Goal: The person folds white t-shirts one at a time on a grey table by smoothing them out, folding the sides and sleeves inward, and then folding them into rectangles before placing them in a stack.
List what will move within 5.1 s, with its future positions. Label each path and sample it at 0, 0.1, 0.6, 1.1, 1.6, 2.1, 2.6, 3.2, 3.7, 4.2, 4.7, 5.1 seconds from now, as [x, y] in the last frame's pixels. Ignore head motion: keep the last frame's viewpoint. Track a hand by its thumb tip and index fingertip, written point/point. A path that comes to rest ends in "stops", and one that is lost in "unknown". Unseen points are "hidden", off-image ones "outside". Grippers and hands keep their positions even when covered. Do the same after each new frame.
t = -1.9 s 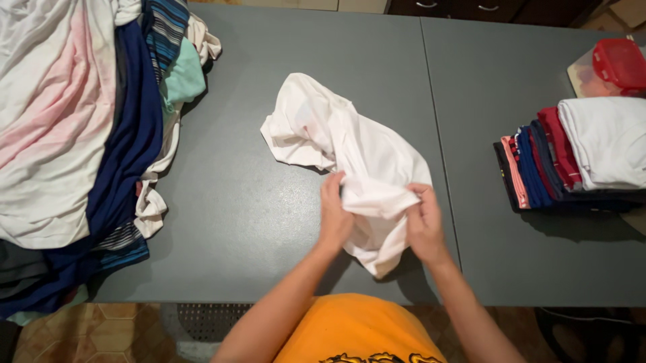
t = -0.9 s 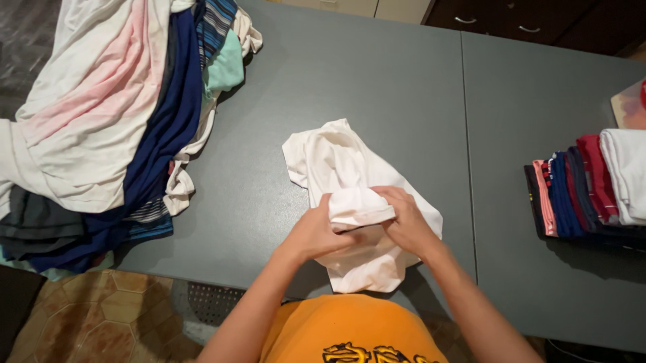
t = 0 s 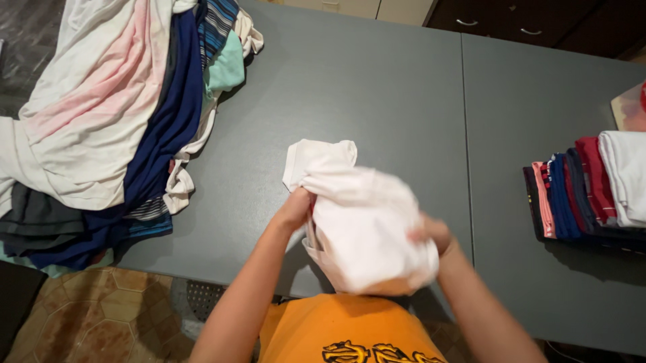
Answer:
white t-shirt with colorful print: [361, 217] [360, 218] [343, 217] [340, 205] [321, 203] [332, 206] [338, 197] [350, 211] [345, 205] [362, 217] [365, 219] [365, 222]
left hand: [323, 176]/[334, 167] [315, 196]/[351, 189] [305, 178]/[353, 158] [305, 206]/[298, 214] [230, 163]/[249, 152] [298, 194]/[304, 186] [231, 164]/[254, 156] [283, 196]/[295, 192] [222, 157]/[277, 157] [331, 201]/[333, 199] [354, 232]/[363, 229] [337, 214]/[353, 219]
right hand: [406, 240]/[368, 210] [398, 198]/[381, 185] [385, 238]/[379, 222] [414, 189]/[414, 175] [427, 241]/[425, 238] [343, 210]/[344, 205] [458, 161]/[446, 161] [357, 226]/[366, 217] [450, 170]/[445, 167] [353, 240]/[348, 236] [379, 200]/[374, 188] [393, 212]/[385, 199]

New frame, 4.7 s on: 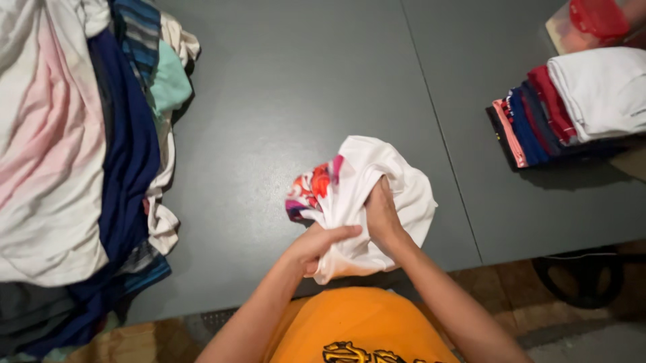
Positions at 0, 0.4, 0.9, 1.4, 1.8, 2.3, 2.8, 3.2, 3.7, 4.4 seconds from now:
white t-shirt with colorful print: [355, 204] [354, 206] [348, 202] [327, 172] [330, 162] [359, 166] [338, 181] [319, 194] [330, 184] [342, 168]
left hand: [351, 223]/[357, 215] [328, 209]/[344, 208] [328, 206]/[334, 192] [212, 225]/[229, 210] [251, 221]/[247, 195] [304, 185]/[321, 187] [212, 172]/[229, 163] [171, 184]/[187, 171] [212, 176]/[233, 170] [181, 174]/[199, 164]
right hand: [365, 183]/[356, 171] [381, 189]/[370, 178] [347, 211]/[339, 199] [383, 83]/[392, 62] [325, 255]/[323, 234] [403, 220]/[410, 206] [442, 172]/[423, 177] [491, 162]/[484, 162] [384, 199]/[398, 192] [474, 161]/[454, 161]

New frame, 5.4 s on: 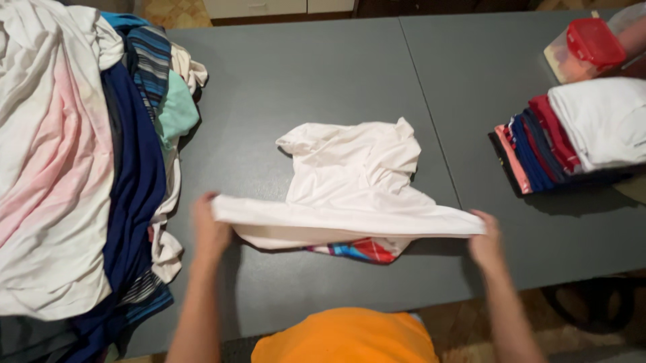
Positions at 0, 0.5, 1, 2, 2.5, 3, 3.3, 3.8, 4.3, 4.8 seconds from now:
white t-shirt with colorful print: [351, 192] [377, 250] [299, 32] [286, 91] [330, 132] [367, 154] [348, 169] [329, 192] [315, 173] [323, 168]
left hand: [226, 206]/[214, 189] [383, 249]/[390, 225] [147, 73]/[126, 53] [190, 180]/[196, 156] [309, 246]/[299, 245] [298, 172]/[292, 165] [253, 211]/[223, 193] [226, 190]/[203, 185] [228, 128]/[226, 139] [267, 166]/[265, 169]
right hand: [478, 231]/[473, 209] [374, 188]/[366, 184] [474, 52]/[472, 44] [423, 138]/[413, 127] [464, 135]/[468, 132] [412, 177]/[431, 156] [396, 188]/[408, 165] [390, 178]/[392, 171] [285, 86]/[290, 83] [360, 134]/[352, 122]

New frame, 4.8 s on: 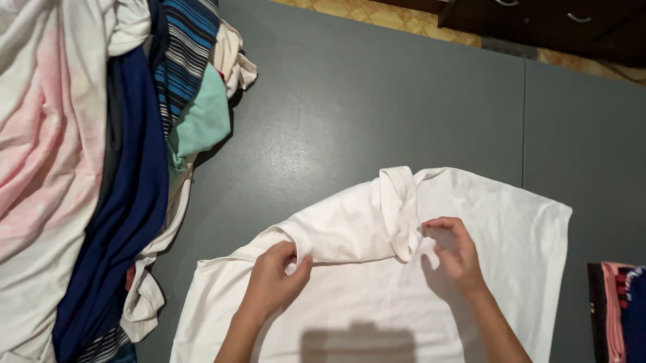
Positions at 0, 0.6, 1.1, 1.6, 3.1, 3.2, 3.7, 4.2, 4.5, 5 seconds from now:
white t-shirt with colorful print: [378, 282] [374, 298] [376, 283] [375, 255] [386, 247] [384, 247] [393, 243] [395, 249] [389, 259] [381, 284]
left hand: [308, 256]/[304, 253] [300, 259]/[293, 248] [298, 233]/[295, 219] [281, 170]/[277, 156] [370, 146]/[349, 108] [365, 142]/[342, 104] [363, 140]/[347, 97] [348, 127]/[323, 91] [306, 187]/[286, 153] [331, 211]/[306, 179]
right hand: [440, 247]/[435, 227] [462, 209]/[454, 204] [458, 137]/[448, 131] [370, 104]/[377, 90] [360, 87]/[366, 93] [362, 82]/[364, 90] [392, 146]/[400, 138] [471, 196]/[483, 178] [516, 255]/[540, 239] [480, 241]/[513, 221]

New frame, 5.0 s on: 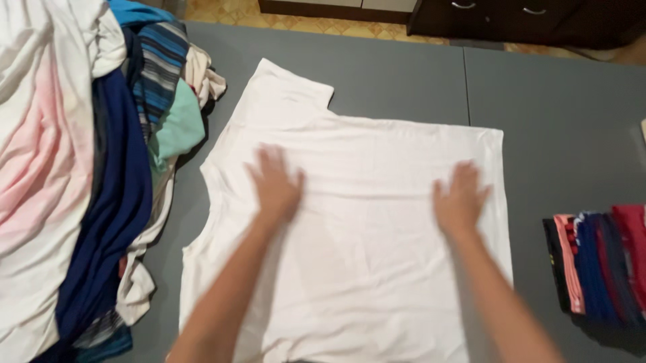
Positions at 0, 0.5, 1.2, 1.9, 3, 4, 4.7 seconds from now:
white t-shirt with colorful print: [353, 232] [351, 245] [352, 245] [348, 240] [349, 254] [327, 285] [313, 257]
left hand: [302, 173]/[277, 149] [228, 252]/[196, 231] outside/[215, 344] [172, 255]/[179, 249] [194, 301]/[170, 305] [236, 302]/[188, 288] [238, 294]/[189, 280]
right hand: [437, 184]/[462, 162] [465, 291]/[496, 272] outside/[505, 348] [553, 286]/[539, 281] [506, 311]/[522, 309] [342, 274]/[341, 254] [212, 247]/[219, 243]

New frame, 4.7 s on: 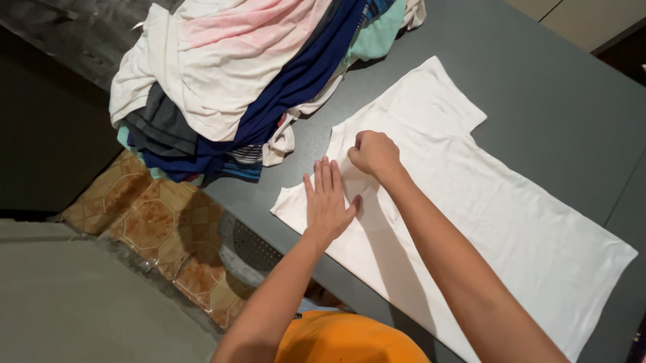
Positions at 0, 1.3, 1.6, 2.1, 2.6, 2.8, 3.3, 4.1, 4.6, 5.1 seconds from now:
white t-shirt with colorful print: [439, 207] [450, 234] [458, 239] [450, 239] [444, 241] [442, 244] [440, 255] [440, 265] [438, 265] [444, 266]
left hand: [359, 197]/[332, 162] [348, 157]/[349, 152] [375, 170]/[377, 146] [395, 147]/[383, 115] [433, 95]/[423, 67] [425, 89]/[410, 72] [334, 165]/[339, 162] [362, 144]/[364, 126] [350, 147]/[364, 137] [467, 249]/[478, 211]
right hand: [355, 150]/[360, 151] [399, 211]/[404, 207] [402, 225]/[409, 202] [565, 268]/[590, 260] [607, 262]/[632, 263] [609, 259]/[615, 258] [614, 340]/[614, 337] [588, 318]/[598, 308] [588, 326]/[600, 313] [504, 258]/[519, 239]

